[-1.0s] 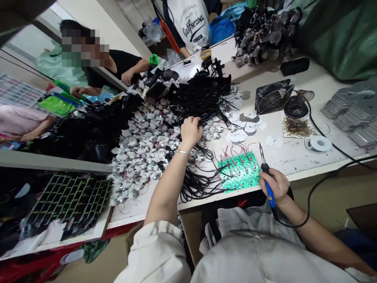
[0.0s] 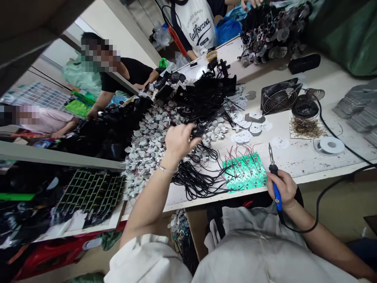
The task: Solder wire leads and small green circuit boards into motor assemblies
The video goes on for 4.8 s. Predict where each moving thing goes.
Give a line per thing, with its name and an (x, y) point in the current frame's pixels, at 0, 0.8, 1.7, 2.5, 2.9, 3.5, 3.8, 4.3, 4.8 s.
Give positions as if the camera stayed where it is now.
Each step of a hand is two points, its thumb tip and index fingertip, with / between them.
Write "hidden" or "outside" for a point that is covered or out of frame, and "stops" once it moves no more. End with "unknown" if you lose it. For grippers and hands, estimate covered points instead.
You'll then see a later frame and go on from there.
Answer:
blue soldering iron: (275, 185) (287, 178) (305, 217) (296, 214) (295, 213) (298, 213) (301, 214) (303, 214) (306, 212)
bundled black cable: (187, 143) (197, 160) stops
left hand: (200, 135)/(191, 125) (257, 175)/(255, 172) (246, 183)/(246, 187) (246, 183)/(246, 188) (245, 182)/(246, 188) (245, 182)/(246, 187) (245, 182)/(246, 187) (245, 183)/(246, 187) (249, 182)/(250, 184)
right hand: (268, 175)/(267, 174) (279, 177)/(278, 171) (289, 206)/(285, 205) (281, 204)/(277, 204) (279, 203)/(276, 203) (283, 203)/(279, 202) (285, 203)/(280, 201) (287, 204)/(282, 201) (292, 202)/(287, 199)

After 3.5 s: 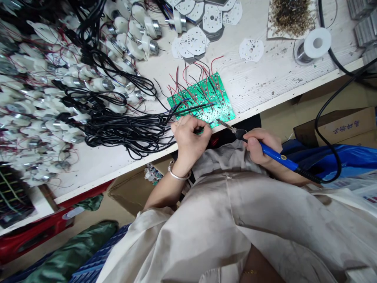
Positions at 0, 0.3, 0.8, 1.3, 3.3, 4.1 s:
blue soldering iron: (261, 146) (263, 145) (265, 145) (268, 142) (269, 107) (257, 110)
left hand: (204, 125)/(205, 131) (204, 125)/(205, 131) (204, 125)/(205, 130) (209, 123)/(211, 126) (214, 127)/(214, 128) (211, 106)/(209, 101)
right hand: (247, 139)/(242, 140) (248, 139)/(243, 138) (250, 139)/(245, 137) (255, 136)/(251, 134) (258, 110)/(263, 95) (247, 112)/(247, 99)

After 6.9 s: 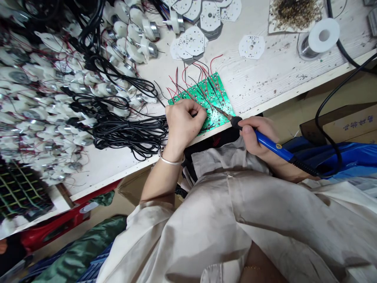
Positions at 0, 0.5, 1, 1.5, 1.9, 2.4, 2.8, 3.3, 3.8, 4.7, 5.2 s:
blue soldering iron: hidden hidden (259, 132) (254, 134) (252, 134) (269, 116) (257, 110) (249, 115) (248, 117) (248, 118) (252, 114)
bundled black cable: (108, 103) (108, 103) (108, 103) (109, 103) (108, 103) (107, 104) (106, 103) (106, 107) (95, 123) (96, 117) hidden
left hand: (200, 110)/(199, 116) (200, 110)/(200, 117) (204, 110)/(206, 113) (204, 112)/(206, 115) (205, 112)/(206, 115) (206, 113)/(207, 115) stops

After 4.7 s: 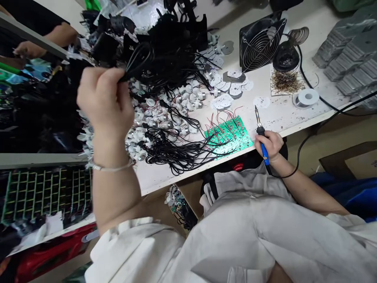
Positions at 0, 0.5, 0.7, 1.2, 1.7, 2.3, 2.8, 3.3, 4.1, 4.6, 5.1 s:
blue soldering iron: (263, 145) (265, 142) (262, 141) (257, 141) (239, 148) (269, 142) (260, 140) (263, 140) (264, 141) (260, 145) (255, 149)
bundled black cable: (137, 63) (162, 138) (164, 134) (174, 135) (166, 135) (167, 135) (170, 133) (173, 132) (175, 132) (173, 132) (171, 134)
left hand: (124, 88)/(123, 72) (193, 133)/(195, 129) (210, 129)/(212, 129) (223, 136)/(225, 137) (223, 144)/(224, 142) (225, 130)/(225, 133) (230, 133)/(228, 135) (229, 129)/(228, 131) (230, 133)/(228, 134) (224, 129)/(224, 132) (223, 128)/(224, 131)
right hand: (257, 137)/(254, 137) (259, 134)/(258, 135) (257, 135)/(255, 135) (245, 139)/(242, 132) (226, 143)/(227, 142) (260, 136)/(255, 131) (251, 136)/(249, 131) (256, 137)/(253, 131) (256, 138)/(254, 131) unknown

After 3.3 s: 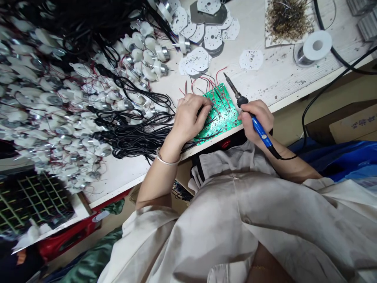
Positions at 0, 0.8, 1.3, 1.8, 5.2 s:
blue soldering iron: (253, 120) (254, 121) (249, 126) (243, 132) (261, 116)
bundled black cable: (125, 118) (134, 118) (133, 119) (126, 121) (123, 119)

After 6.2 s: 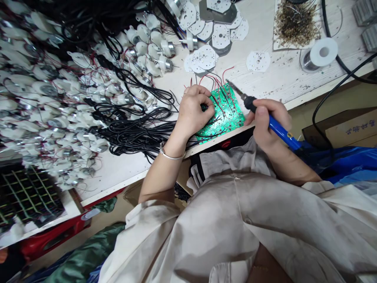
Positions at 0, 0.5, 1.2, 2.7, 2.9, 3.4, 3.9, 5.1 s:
blue soldering iron: (268, 118) (266, 110) (265, 113) (253, 119) (262, 114) (268, 113) (257, 112) (272, 125)
bundled black cable: hidden hidden hidden hidden (103, 74) (157, 75) (164, 73) (153, 81)
right hand: (253, 112)/(246, 102) (256, 105)/(258, 93) (254, 108)/(256, 95) (244, 110)/(246, 103) (250, 108)/(254, 98) (258, 107)/(260, 98) (243, 106)/(240, 97) (259, 116)/(255, 113)

